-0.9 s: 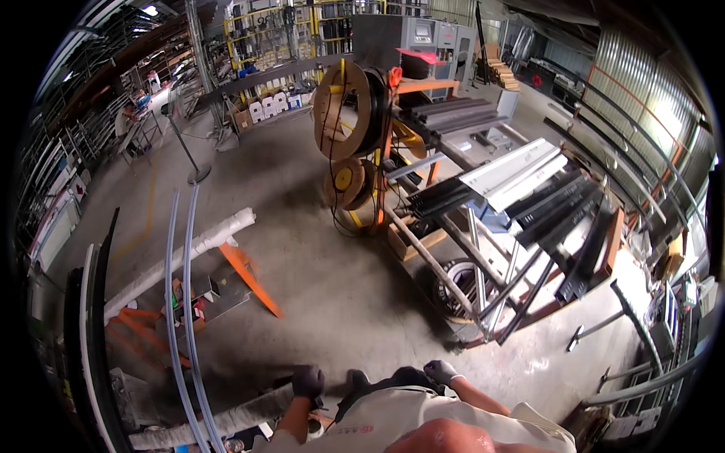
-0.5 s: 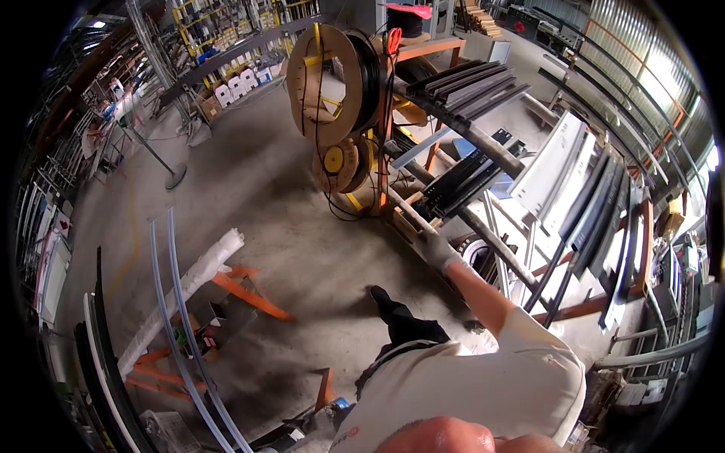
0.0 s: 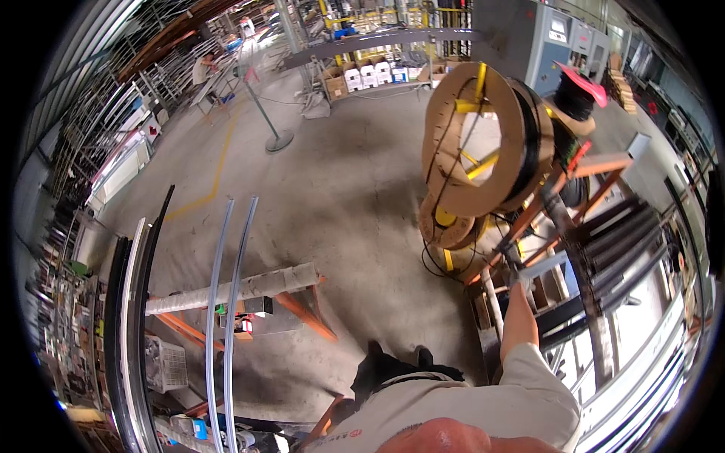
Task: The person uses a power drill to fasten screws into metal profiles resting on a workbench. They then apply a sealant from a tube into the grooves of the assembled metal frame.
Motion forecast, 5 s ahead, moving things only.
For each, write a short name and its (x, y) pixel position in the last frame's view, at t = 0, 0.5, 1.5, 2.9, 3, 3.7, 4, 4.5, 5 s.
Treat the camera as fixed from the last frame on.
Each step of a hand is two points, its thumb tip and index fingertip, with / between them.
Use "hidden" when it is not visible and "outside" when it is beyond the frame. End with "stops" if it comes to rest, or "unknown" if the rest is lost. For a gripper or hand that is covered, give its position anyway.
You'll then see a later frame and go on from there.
short gray metal profile: hidden (533, 304) (318, 57) (213, 187) (222, 180) (251, 177) (237, 184) (231, 199) (229, 198)
long gray metal profile: (211, 323) (211, 323) (211, 323) (211, 323) (211, 323) (240, 365) (217, 361) (223, 319) (233, 306)
left hand: (349, 403)/(350, 405) (334, 264)/(336, 260) (299, 188)/(300, 189) (214, 189)/(216, 191) (222, 183)/(225, 185) (245, 178)/(249, 180) (233, 182)/(236, 185) (233, 191)/(236, 191) (230, 193)/(234, 193)
right hand: (517, 267)/(530, 279) (534, 306)/(526, 308) (323, 55)/(318, 52) (233, 204)/(236, 208) (236, 208)/(239, 212) (214, 225)/(218, 222) (196, 231)/(198, 227) (192, 228)/(193, 227) (197, 226)/(198, 224)

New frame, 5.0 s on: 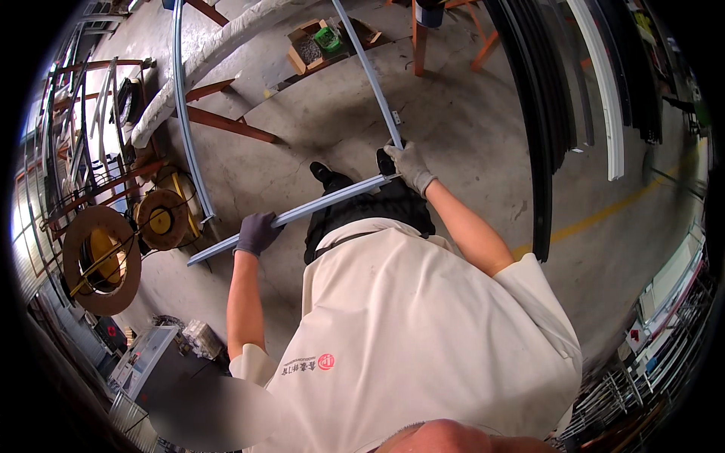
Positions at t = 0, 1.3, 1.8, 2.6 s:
long gray metal profile: (362, 57) (376, 51) (376, 44) (361, 39)
left hand: (282, 225)/(274, 224) (300, 217)/(291, 216) (308, 217)/(305, 215) (300, 217)/(300, 210)
right hand: (386, 147)/(388, 154) (411, 132)/(404, 141) (426, 125)/(409, 142) (395, 131)/(385, 143)

